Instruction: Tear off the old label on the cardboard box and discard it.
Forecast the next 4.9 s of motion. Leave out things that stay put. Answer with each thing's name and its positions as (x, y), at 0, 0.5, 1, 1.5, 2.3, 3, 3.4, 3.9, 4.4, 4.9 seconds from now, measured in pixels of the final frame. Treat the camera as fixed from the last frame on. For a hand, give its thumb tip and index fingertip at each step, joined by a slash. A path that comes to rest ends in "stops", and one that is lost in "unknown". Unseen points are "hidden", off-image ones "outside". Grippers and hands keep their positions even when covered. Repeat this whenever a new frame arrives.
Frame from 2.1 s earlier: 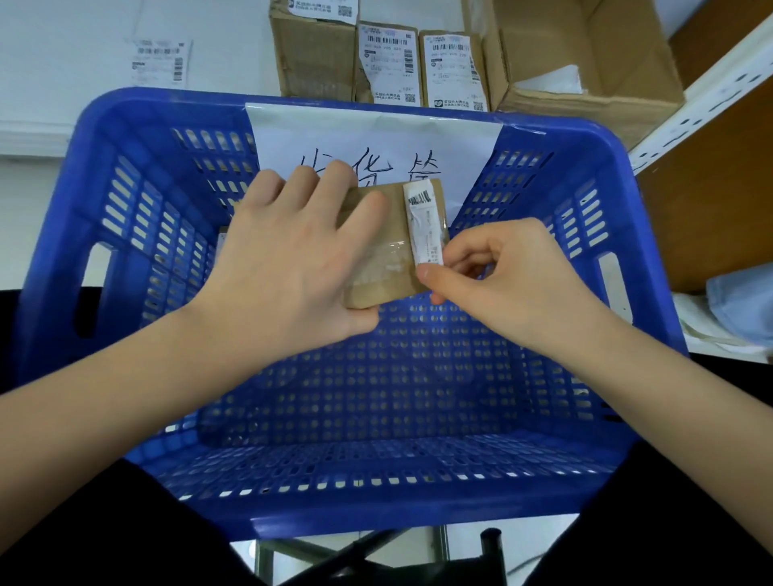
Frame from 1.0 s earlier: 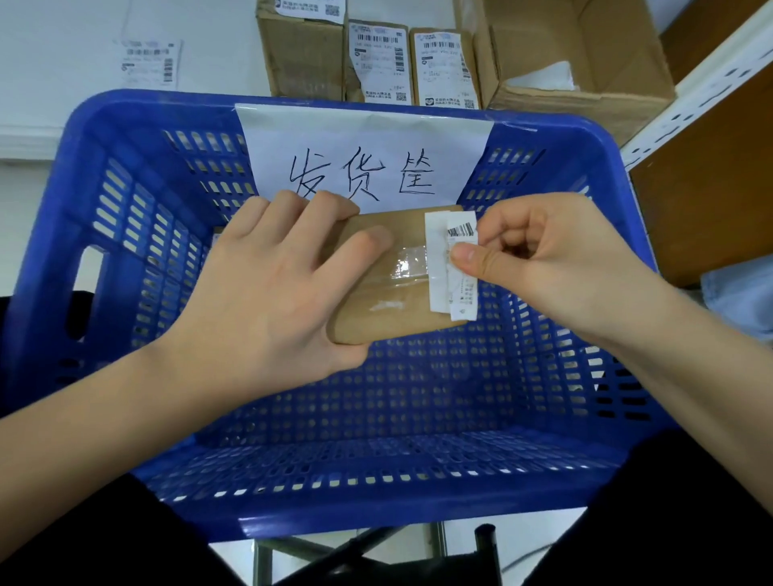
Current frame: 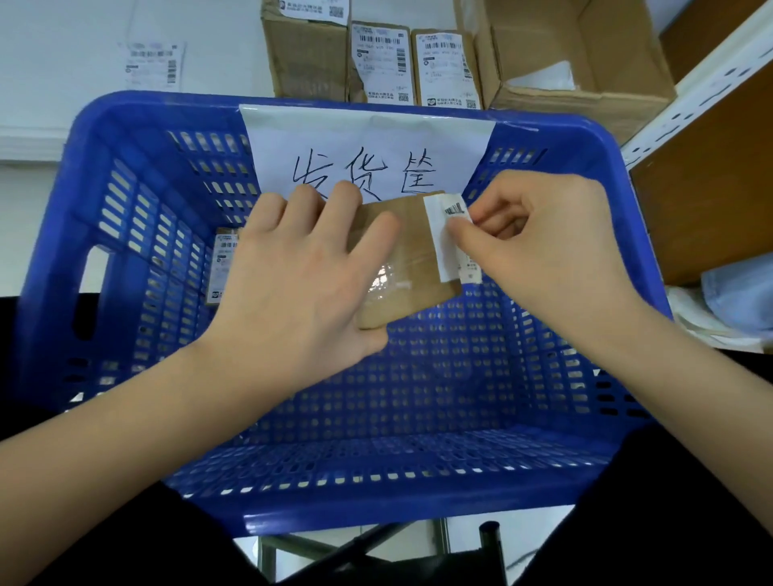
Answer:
small taped cardboard box: (384, 266) (382, 268) (384, 270) (387, 281) (390, 251) (380, 253) (373, 249) (373, 239) (377, 251) (377, 235)
old crumpled shipping label: (452, 237) (443, 238) (440, 246) (445, 260) (488, 229) (454, 261) (436, 250) (442, 232) (432, 240) (418, 217)
left hand: (359, 319)/(351, 234) (359, 315)/(350, 236) (363, 317)/(354, 235) (363, 328)/(360, 248) (381, 313)/(367, 206) (371, 304)/(364, 214) (365, 305)/(349, 214) (367, 296)/(349, 205) (366, 298)/(355, 219) (368, 278)/(351, 203)
right hand: (452, 218)/(462, 227) (450, 216)/(453, 250) (427, 218)/(427, 217) (426, 234)/(448, 252) (487, 198)/(443, 212) (441, 241)/(426, 241) (432, 229)/(412, 225) (435, 204)/(449, 199) (435, 212)/(454, 229) (420, 238)/(423, 197)

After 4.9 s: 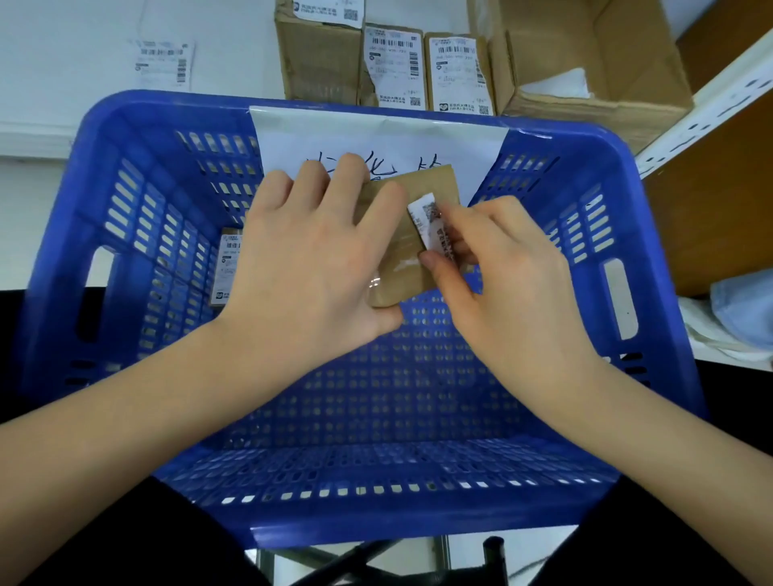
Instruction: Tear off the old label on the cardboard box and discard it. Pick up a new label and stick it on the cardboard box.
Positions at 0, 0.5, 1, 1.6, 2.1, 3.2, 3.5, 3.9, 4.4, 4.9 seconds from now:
small taped cardboard box: (389, 244) (394, 223) (429, 209) (490, 160) (485, 162) (547, 34) (551, 44) (549, 65) (526, 85) (496, 121)
old crumpled shipping label: (431, 227) (444, 216) (508, 148) (548, 137) (529, 134) (623, 29) (602, 62) (592, 77) (595, 95) (595, 95)
left hand: (378, 288)/(363, 211) (384, 274)/(378, 183) (401, 277)/(390, 184) (469, 234)/(470, 119) (474, 231)/(463, 127) (522, 110)/(514, 10) (534, 110)/(529, 13) (538, 126)/(526, 39) (513, 142)/(508, 58) (499, 169)/(478, 81)
right hand: (433, 249)/(437, 207) (441, 224)/(442, 191) (500, 156)/(502, 110) (534, 125)/(559, 114) (527, 135)/(531, 115) (634, 35)/(628, 18) (611, 66)/(611, 60) (596, 77)/(599, 74) (612, 25)/outside (518, 175)/(505, 44)

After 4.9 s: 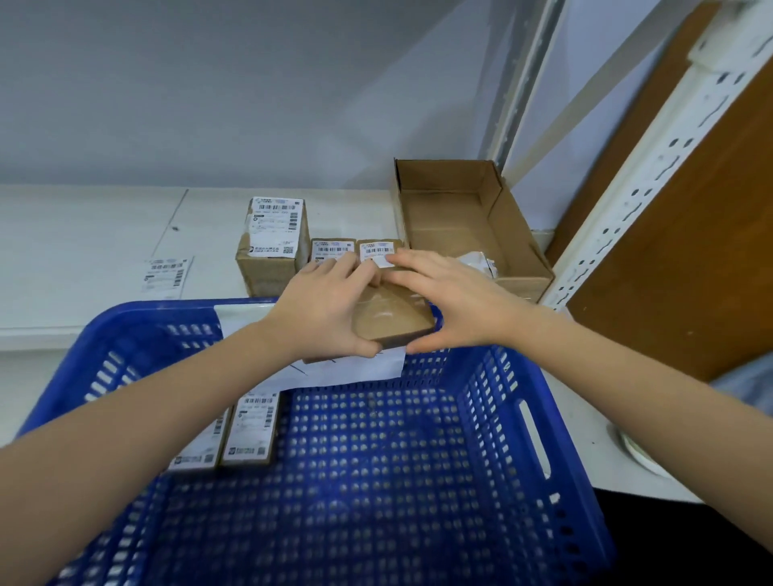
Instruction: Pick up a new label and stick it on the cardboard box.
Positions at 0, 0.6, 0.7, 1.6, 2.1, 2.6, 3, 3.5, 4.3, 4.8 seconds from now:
small taped cardboard box: (380, 314) (282, 353) (260, 358) (139, 255) (155, 229) (178, 245) (184, 250) (215, 263) (313, 307) (358, 348)
new white shipping label: (167, 277) (167, 277) (167, 277) (167, 277) (167, 277) (162, 280) (157, 282) (109, 242) (192, 249) (312, 341)
left hand: (382, 349)/(368, 288) (256, 409)/(252, 303) (230, 416)/(232, 312) (110, 266)/(85, 240) (142, 287)/(116, 291) (157, 295)/(130, 288) (147, 296)/(121, 288) (104, 254)/(94, 263) (172, 285)/(183, 291) (292, 371)/(310, 371)
right hand: (405, 349)/(380, 268) (320, 392)/(308, 316) (300, 400)/(278, 314) (145, 302)/(156, 239) (157, 266)/(174, 216) (180, 281)/(193, 233) (184, 287)/(199, 238) (129, 251)/(154, 194) (280, 351)/(346, 272) (295, 399)/(365, 330)

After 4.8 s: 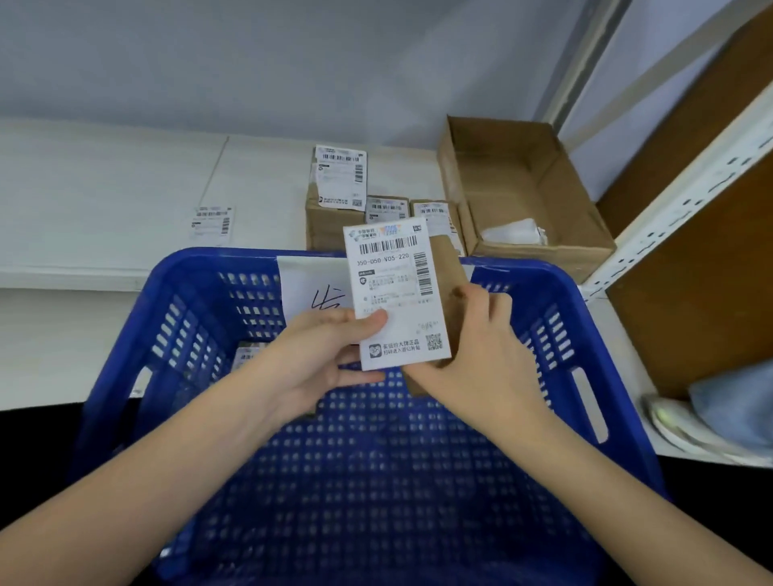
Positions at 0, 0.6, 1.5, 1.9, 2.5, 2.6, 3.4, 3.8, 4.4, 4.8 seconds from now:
small taped cardboard box: (449, 302) (429, 314) (420, 308) (422, 308) (420, 313) (420, 313) (425, 321) stops
new white shipping label: (396, 294) (376, 290) (371, 282) (371, 283) (372, 287) (372, 287) (377, 293) (376, 290) stops
left hand: (388, 320)/(394, 322) (367, 320)/(377, 319) (362, 309)/(368, 312) (363, 311)/(368, 314) (366, 311)/(366, 315) (366, 311)/(366, 314) (371, 314)/(377, 311) (370, 312)/(379, 308) stops
right hand: (390, 347)/(452, 286) (415, 345)/(417, 312) (413, 356)/(403, 347) (409, 353)/(400, 349) (413, 355)/(402, 348) (407, 351)/(400, 349) (406, 357)/(402, 346) (420, 356)/(405, 344) stops

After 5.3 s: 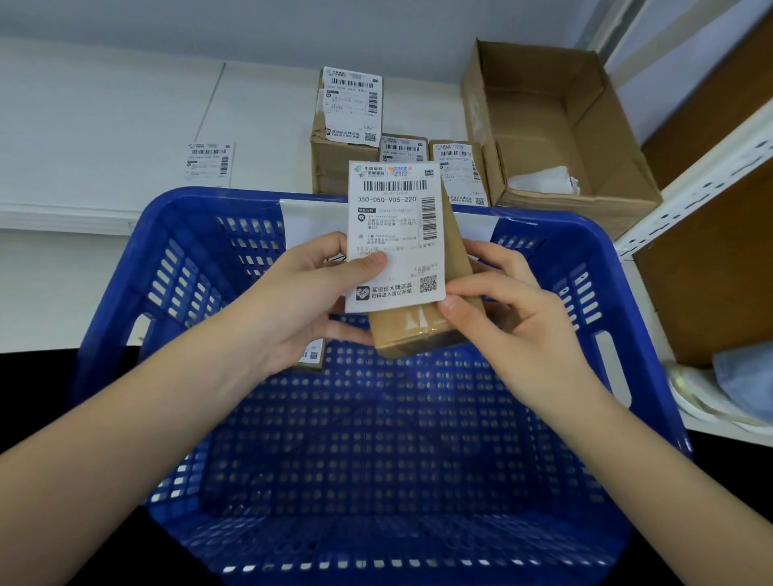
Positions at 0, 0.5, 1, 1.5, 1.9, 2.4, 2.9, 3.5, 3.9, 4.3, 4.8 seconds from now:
small taped cardboard box: (452, 271) (420, 314) (420, 321) (434, 300) (429, 299) (425, 297) (444, 299) (433, 315) (437, 311) (449, 304) (461, 297)
new white shipping label: (395, 236) (390, 258) (391, 256) (397, 244) (393, 245) (408, 249) (413, 265) (396, 287) (390, 287) (374, 296) (362, 275)
translucent label backing sheet: hidden hidden hidden (428, 282) (425, 289) (432, 307) (427, 323) (407, 347) (414, 320) (419, 308) (424, 292)
left hand: (389, 259)/(396, 247) (410, 280)/(397, 252) (430, 293)/(403, 284) (413, 265)/(357, 238) (409, 270)/(376, 226) (418, 281)/(383, 203) (414, 305)/(431, 294) (416, 312)/(398, 302) (391, 294)/(390, 295) (376, 276)/(375, 278) (351, 256)/(349, 258)
right hand: (427, 303)/(427, 297) (430, 305)/(420, 298) (421, 312)/(413, 306) (434, 298)/(429, 291) (437, 291)/(449, 277) (436, 291)/(463, 250) (430, 311)/(470, 260) (407, 340)/(450, 274) (418, 331)/(459, 271) (437, 320)/(475, 265) (457, 313)/(490, 263)

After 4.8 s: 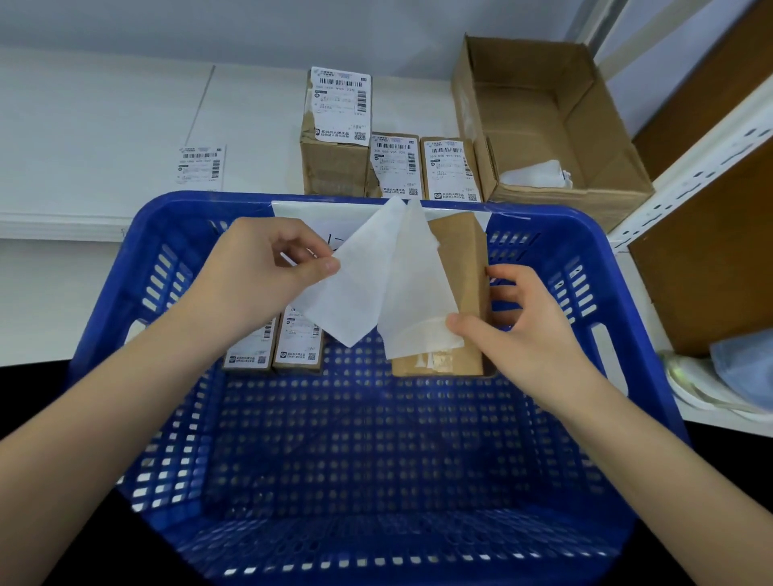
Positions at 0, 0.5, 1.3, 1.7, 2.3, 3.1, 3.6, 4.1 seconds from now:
small taped cardboard box: (454, 294) (468, 293) (516, 317) (511, 305) (448, 296) (421, 298) (411, 296) (414, 294)
new white shipping label: (354, 274) (330, 283) (324, 272) (377, 257) (400, 262) (413, 261) (409, 254) (406, 251)
translucent label backing sheet: (417, 290) (431, 301) (486, 305) (484, 286) (454, 264) (473, 253) (481, 251) (474, 253)
left hand: (342, 256)/(339, 258) (315, 250)/(312, 252) (299, 257)/(297, 257) (343, 272)/(344, 270) (376, 285)/(388, 276) (374, 267)/(378, 244) (364, 254)/(374, 229) (364, 251)/(371, 231)
right hand: (450, 309)/(482, 259) (473, 310)/(507, 261) (516, 329)/(544, 286) (513, 316)/(539, 274) (458, 307)/(478, 261) (468, 289)/(467, 253) (450, 320)/(521, 172) (453, 298)/(463, 228)

